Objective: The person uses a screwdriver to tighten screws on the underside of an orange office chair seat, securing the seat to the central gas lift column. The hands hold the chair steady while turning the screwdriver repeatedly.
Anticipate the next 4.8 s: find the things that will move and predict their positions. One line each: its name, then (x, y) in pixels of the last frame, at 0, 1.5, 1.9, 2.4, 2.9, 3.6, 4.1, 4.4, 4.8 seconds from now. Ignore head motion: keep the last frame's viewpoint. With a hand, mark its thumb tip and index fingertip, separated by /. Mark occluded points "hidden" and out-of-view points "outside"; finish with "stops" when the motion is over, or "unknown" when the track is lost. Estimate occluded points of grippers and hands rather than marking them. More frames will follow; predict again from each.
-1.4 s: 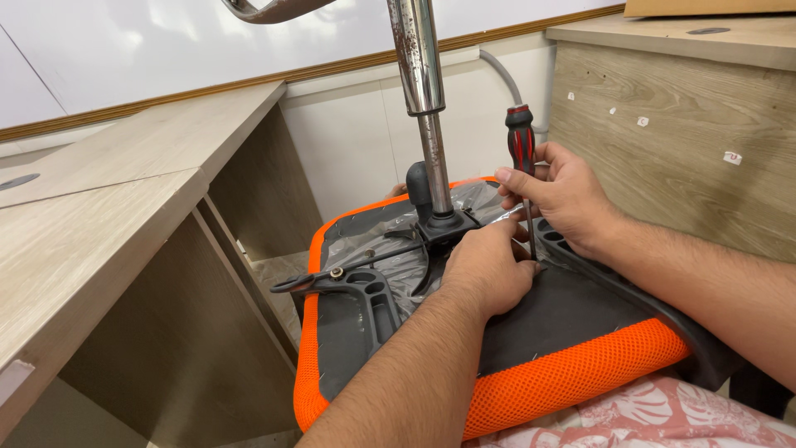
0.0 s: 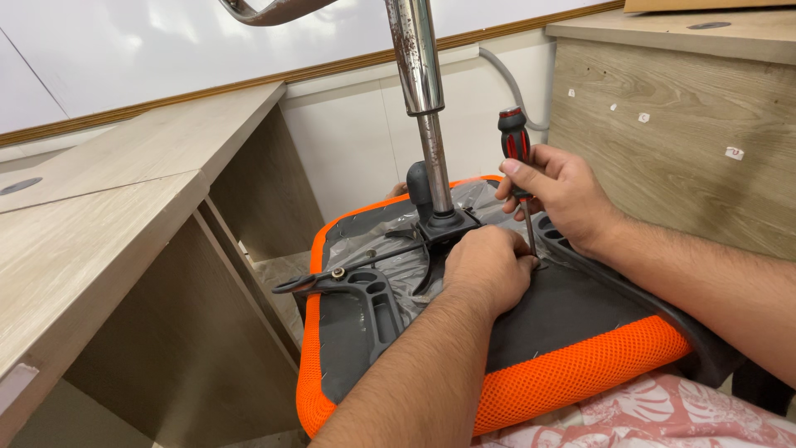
right hand: (511, 165)/(505, 174) (517, 163)/(506, 168) (517, 158)/(504, 167) (501, 172)/(503, 176) (510, 157)/(506, 159) (514, 157)/(505, 165) (511, 156)/(504, 166) (509, 160)/(506, 162) (520, 147)/(504, 166)

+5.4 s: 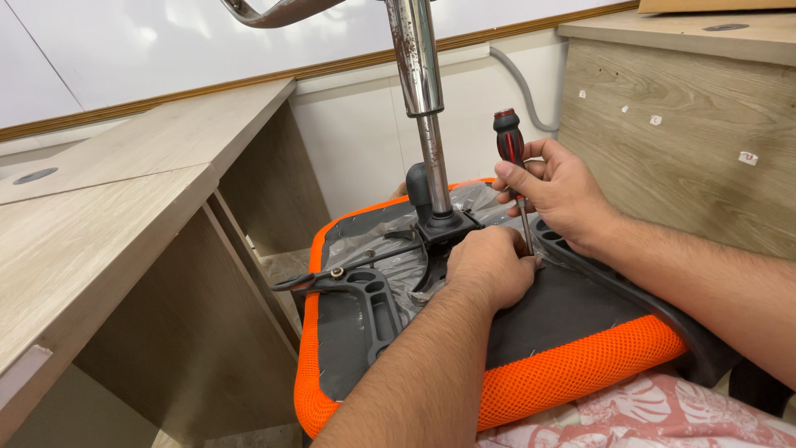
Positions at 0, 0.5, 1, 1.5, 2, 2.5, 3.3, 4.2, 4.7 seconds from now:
right hand: (506, 164)/(510, 160) (504, 168)/(513, 156) (524, 151)/(504, 162) (523, 151)/(506, 165) (520, 153)/(504, 163) (521, 148)/(505, 162) (508, 163)/(512, 157) (517, 156)/(507, 162) (525, 149)/(503, 162)

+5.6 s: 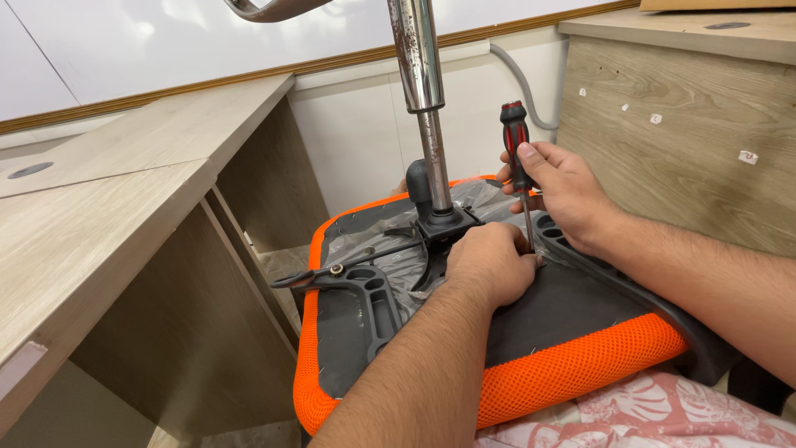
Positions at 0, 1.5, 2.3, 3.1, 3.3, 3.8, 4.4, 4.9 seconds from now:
red and black screwdriver: (520, 167) (514, 168) (537, 151) (558, 153) (558, 154) (559, 156) (550, 161) (549, 173)
left hand: (540, 265)/(525, 257) (537, 247)/(526, 243) (542, 262)/(535, 244) (542, 263)/(532, 247) (544, 264)/(523, 246) (540, 260)/(527, 241) (540, 267)/(525, 243) (537, 264)/(518, 235)
right hand: (524, 147)/(505, 160) (511, 157)/(505, 157) (542, 133)/(525, 147) (571, 124)/(560, 139) (569, 124)/(559, 139) (566, 127)/(559, 138) (550, 136)/(553, 138) (554, 143)/(553, 153)

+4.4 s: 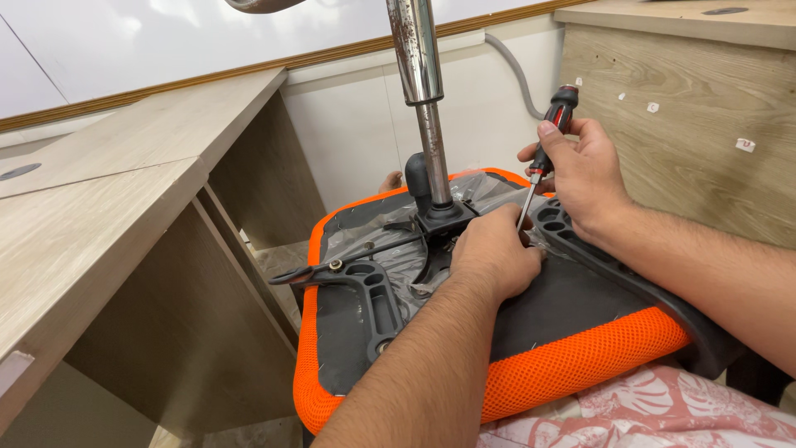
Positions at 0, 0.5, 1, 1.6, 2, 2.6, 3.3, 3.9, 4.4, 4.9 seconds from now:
red and black screwdriver: (546, 151) (546, 163) (549, 149) (535, 154) (533, 154) (519, 158) (528, 156) (538, 153) (548, 152) (536, 154)
left hand: (537, 258)/(522, 235) (535, 255)/(515, 226) (506, 239)/(495, 220) (545, 220)/(531, 211) (550, 217)/(536, 212) (533, 215)/(537, 214) (535, 216)/(532, 213) (542, 218)/(534, 211) stops
right hand: (546, 124)/(549, 127) (550, 133)/(549, 143) (538, 128)/(549, 111) (525, 138)/(536, 110) (520, 138)/(534, 109) (530, 143)/(513, 151) (511, 159)/(518, 143) (509, 153)/(511, 150) (511, 147)/(522, 147) (518, 146)/(509, 140)

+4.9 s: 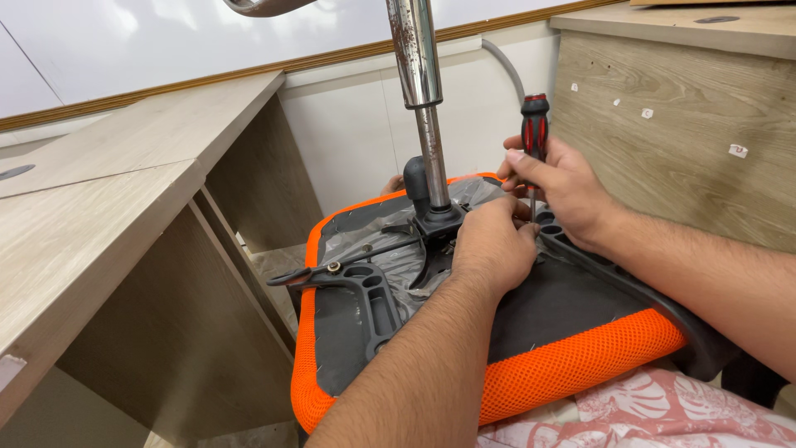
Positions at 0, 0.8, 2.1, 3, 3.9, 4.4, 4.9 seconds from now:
red and black screwdriver: (534, 159) (520, 163) (514, 168) (517, 165) stops
left hand: (536, 228)/(529, 216) (536, 238)/(526, 227) (535, 235)/(526, 225) (536, 238)/(525, 230) (532, 243)/(525, 232) stops
right hand: (516, 152)/(506, 146) (503, 165)/(506, 154) (514, 156)/(499, 158) (504, 159)/(497, 161) (506, 157)/(503, 162) (483, 109)/(506, 148) (481, 126)/(511, 153)

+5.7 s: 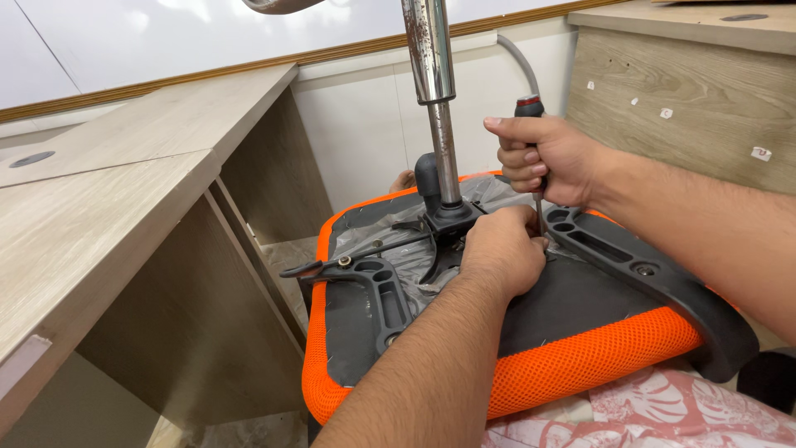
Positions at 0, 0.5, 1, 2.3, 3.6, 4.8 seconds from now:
red and black screwdriver: (535, 162) (533, 163) (543, 155) (607, 143) (556, 123) (578, 164)
left hand: (545, 246)/(539, 235) (544, 248)/(537, 236) (545, 250)/(541, 235) (466, 159)/(444, 177) (454, 136)/(450, 168) (487, 232)/(480, 224)
right hand: (487, 118)/(528, 139) (496, 125)/(517, 147) (503, 119)/(525, 134) (576, 93)/(601, 120) (517, 87)/(531, 109) (607, 103)/(574, 137)

